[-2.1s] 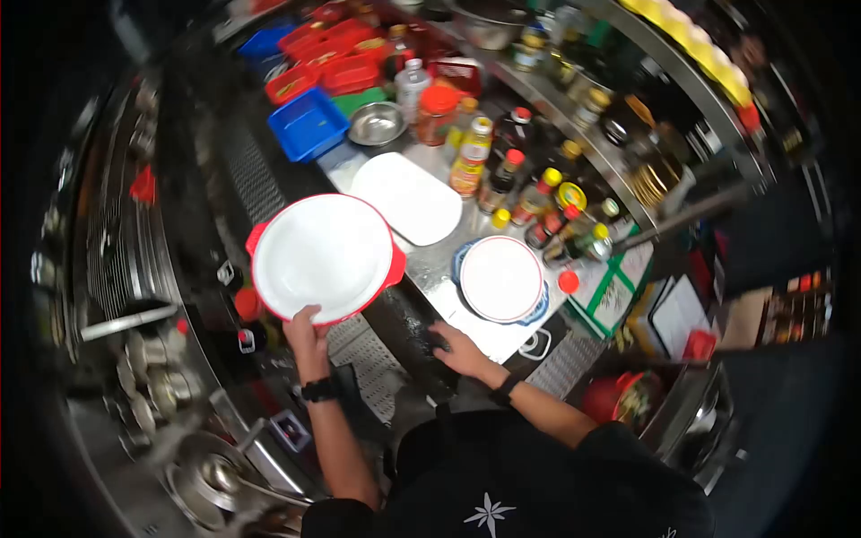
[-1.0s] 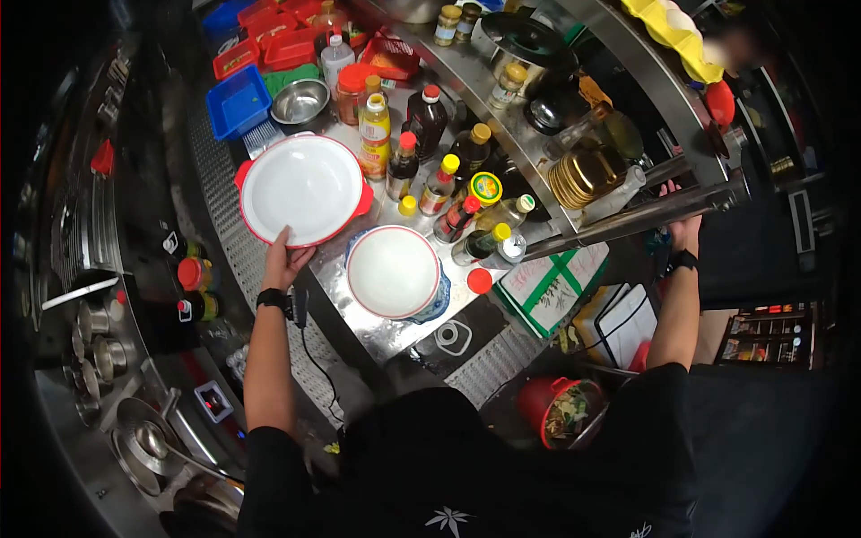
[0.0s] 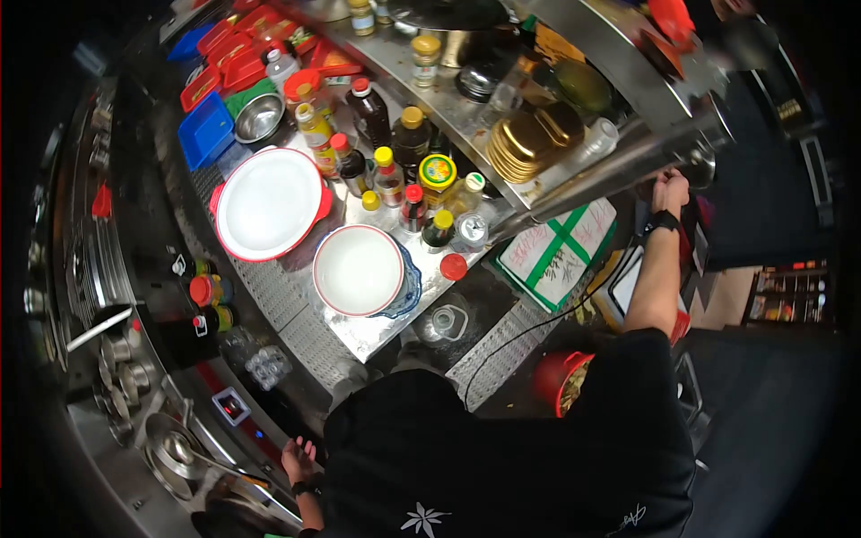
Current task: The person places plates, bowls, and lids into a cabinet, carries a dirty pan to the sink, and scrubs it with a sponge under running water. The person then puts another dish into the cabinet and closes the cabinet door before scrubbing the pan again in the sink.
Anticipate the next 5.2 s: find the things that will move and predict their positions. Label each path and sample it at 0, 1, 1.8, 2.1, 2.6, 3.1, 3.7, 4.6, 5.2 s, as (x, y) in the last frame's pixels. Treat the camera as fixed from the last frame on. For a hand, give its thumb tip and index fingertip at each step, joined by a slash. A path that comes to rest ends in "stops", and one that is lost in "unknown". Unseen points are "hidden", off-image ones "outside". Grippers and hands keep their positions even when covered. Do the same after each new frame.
nested round steel plates: (691, 164) (418, 371) (333, 320) (332, 315) (307, 325) (251, 401) (264, 411) (297, 364) (298, 379)
left hand: (289, 438)/(292, 435) (340, 345)/(345, 318) (270, 381)/(268, 361) (231, 343)/(241, 339) (316, 375)/(319, 367) (211, 375)/(238, 353) (188, 425)/(196, 385) (218, 360)/(239, 349) (281, 362)/(300, 356)
right hand: (672, 168)/(672, 167) (499, 403)/(496, 393) (417, 344)/(416, 331) (417, 341)/(416, 328) (381, 355)/(383, 346) (305, 420)/(297, 420) (345, 375)/(324, 370) (375, 352)/(354, 348) (295, 401)/(297, 403)

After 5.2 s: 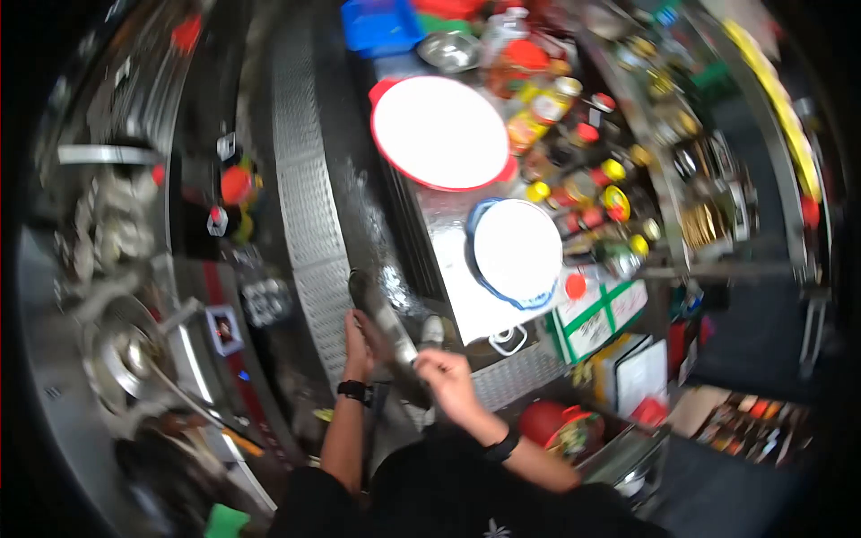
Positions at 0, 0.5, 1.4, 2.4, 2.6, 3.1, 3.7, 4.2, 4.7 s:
nested round steel plates: (389, 336) (374, 348) (381, 331) (370, 326) (370, 326) (374, 329) (357, 305) (338, 276) (326, 259)
left hand: (349, 306)/(370, 309) (358, 340)/(365, 335) (354, 333)/(360, 331) (345, 331)/(353, 327) (344, 332)/(351, 329) (347, 335)/(355, 332) (330, 322)/(337, 321) (327, 281)/(324, 279) (327, 266)/(319, 266)
right hand: (419, 364)/(416, 368) (386, 363)/(385, 359) (395, 345)/(400, 339) (380, 330)/(394, 333) (381, 330)/(392, 336) (384, 331)/(397, 333) (359, 285)/(366, 289) (391, 233)/(386, 241) (452, 204)/(458, 191)

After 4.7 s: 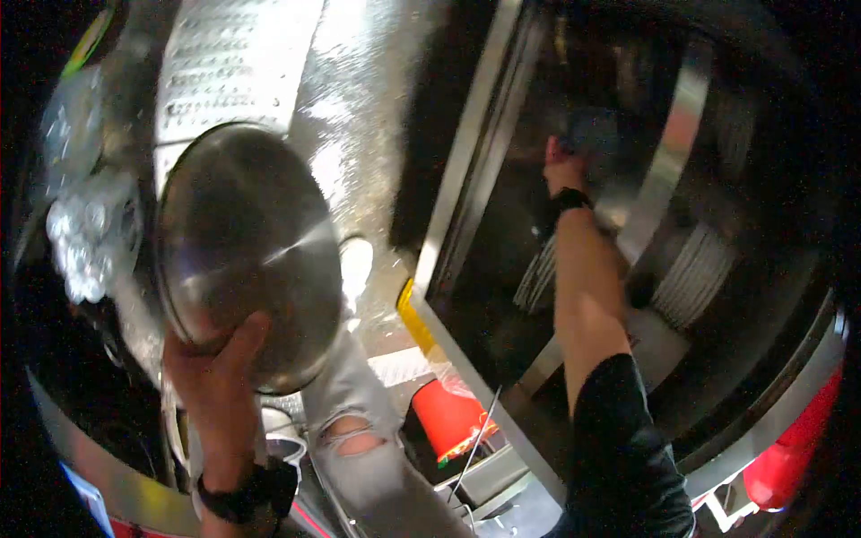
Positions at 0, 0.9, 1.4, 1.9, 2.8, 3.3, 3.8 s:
nested round steel plates: (249, 256) (268, 251) (441, 242) (558, 172) hidden hidden hidden
white bowl with thin red rim: (689, 494) (689, 494) (689, 494) (689, 494) (689, 494) (689, 494) outside
stack of blue-rimmed oval plates: (592, 137) (517, 241) hidden hidden (526, 275) stops
left hand: (259, 316)/(218, 277) (279, 309)/(249, 282) (425, 348)/(434, 335) (451, 324)/(478, 291) (278, 401)/(267, 383) outside/(692, 531) unknown
right hand: (548, 151)/(569, 140) (482, 290)/(489, 286) (473, 285)/(473, 261) (541, 228)/(535, 216) (425, 468)/(429, 452) (651, 495)/(640, 494) outside/(657, 519)

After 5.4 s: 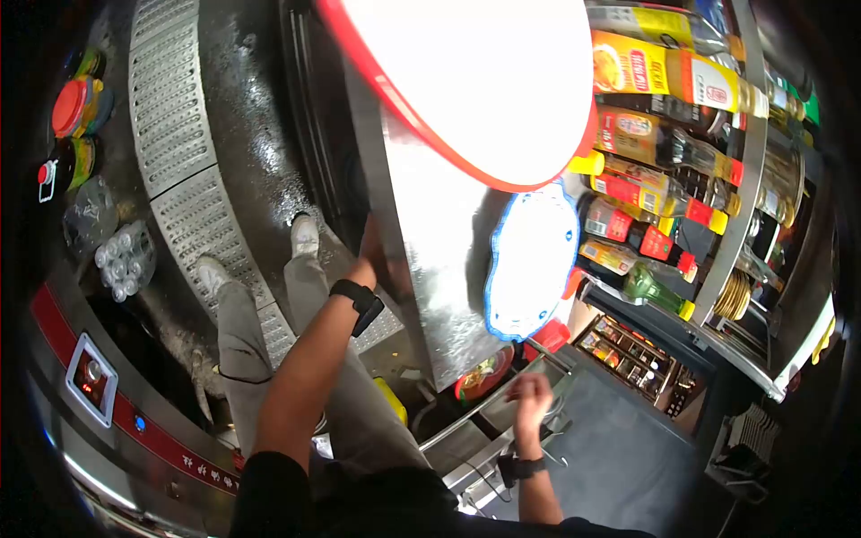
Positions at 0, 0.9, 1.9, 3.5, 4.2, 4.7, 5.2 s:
red and white casserole dish: (474, 74) (474, 74) (474, 74) outside (208, 209) (336, 192) (322, 185)
blue-rimmed oval plate: (531, 260) (470, 299) (270, 169) hidden hidden hidden hidden
left hand: (400, 224)/(406, 219) (352, 266)/(373, 243) (260, 175)/(262, 157) outside (237, 268)/(238, 258) (264, 263)/(276, 240) (252, 264)/(258, 240)
right hand: (525, 374)/(519, 371) (495, 356)/(501, 331) (495, 345)/(536, 323) (439, 319)/(479, 275) (433, 320)/(488, 277) (466, 321)/(508, 284) (465, 315)/(503, 280)

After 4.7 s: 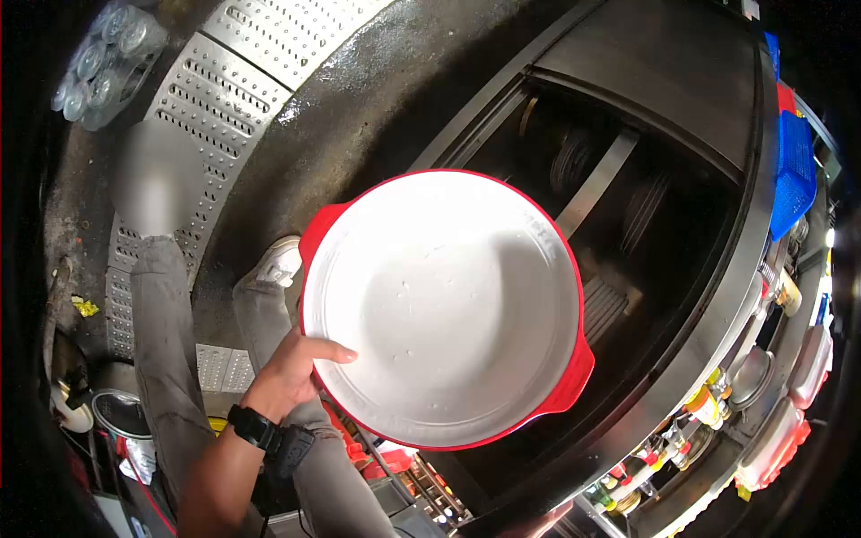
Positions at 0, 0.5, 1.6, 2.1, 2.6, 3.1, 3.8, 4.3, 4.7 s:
red and white casserole dish: (443, 308) (433, 288) (401, 301) (406, 302) (402, 304) (397, 286) (390, 284) (385, 289) (312, 306)
left hand: (348, 350)/(360, 317) (333, 342)/(341, 299) (331, 344)/(332, 307) (335, 343)/(340, 307) (335, 344)/(337, 309) (335, 331)/(339, 303) (334, 329)/(336, 301) (328, 334)/(330, 306) (274, 381)/(271, 345)

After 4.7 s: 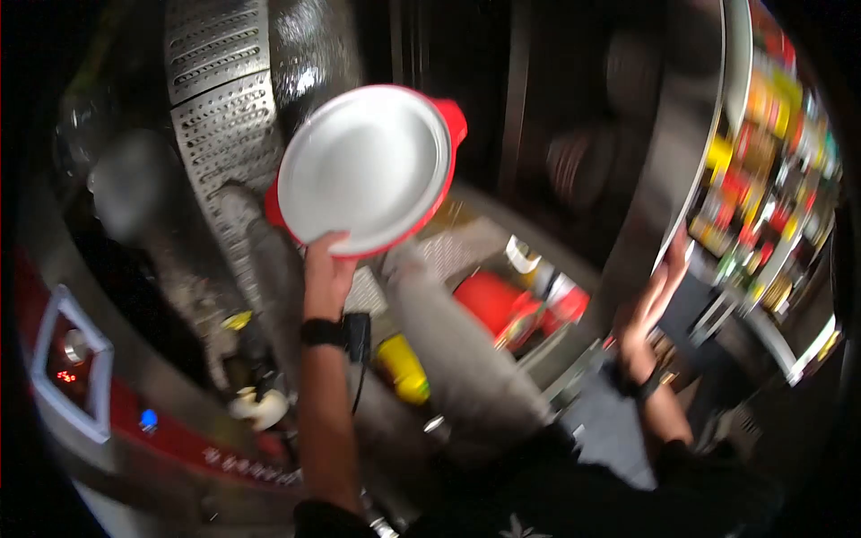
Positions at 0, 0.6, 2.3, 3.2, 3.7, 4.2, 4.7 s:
red and white casserole dish: (365, 171) (370, 230) (373, 260) (665, 287) (729, 133) outside outside
left hand: (347, 232)/(340, 212) (340, 283)/(341, 272) (359, 316)/(358, 286) (659, 423)/(595, 324) (793, 274)/(723, 140) outside outside
right hand: (662, 263)/(676, 229) (650, 254)/(664, 226) (604, 298)/(660, 258) (616, 303)/(658, 256) (598, 304)/(599, 283) (642, 285)/(663, 219) (649, 247)/(665, 195)

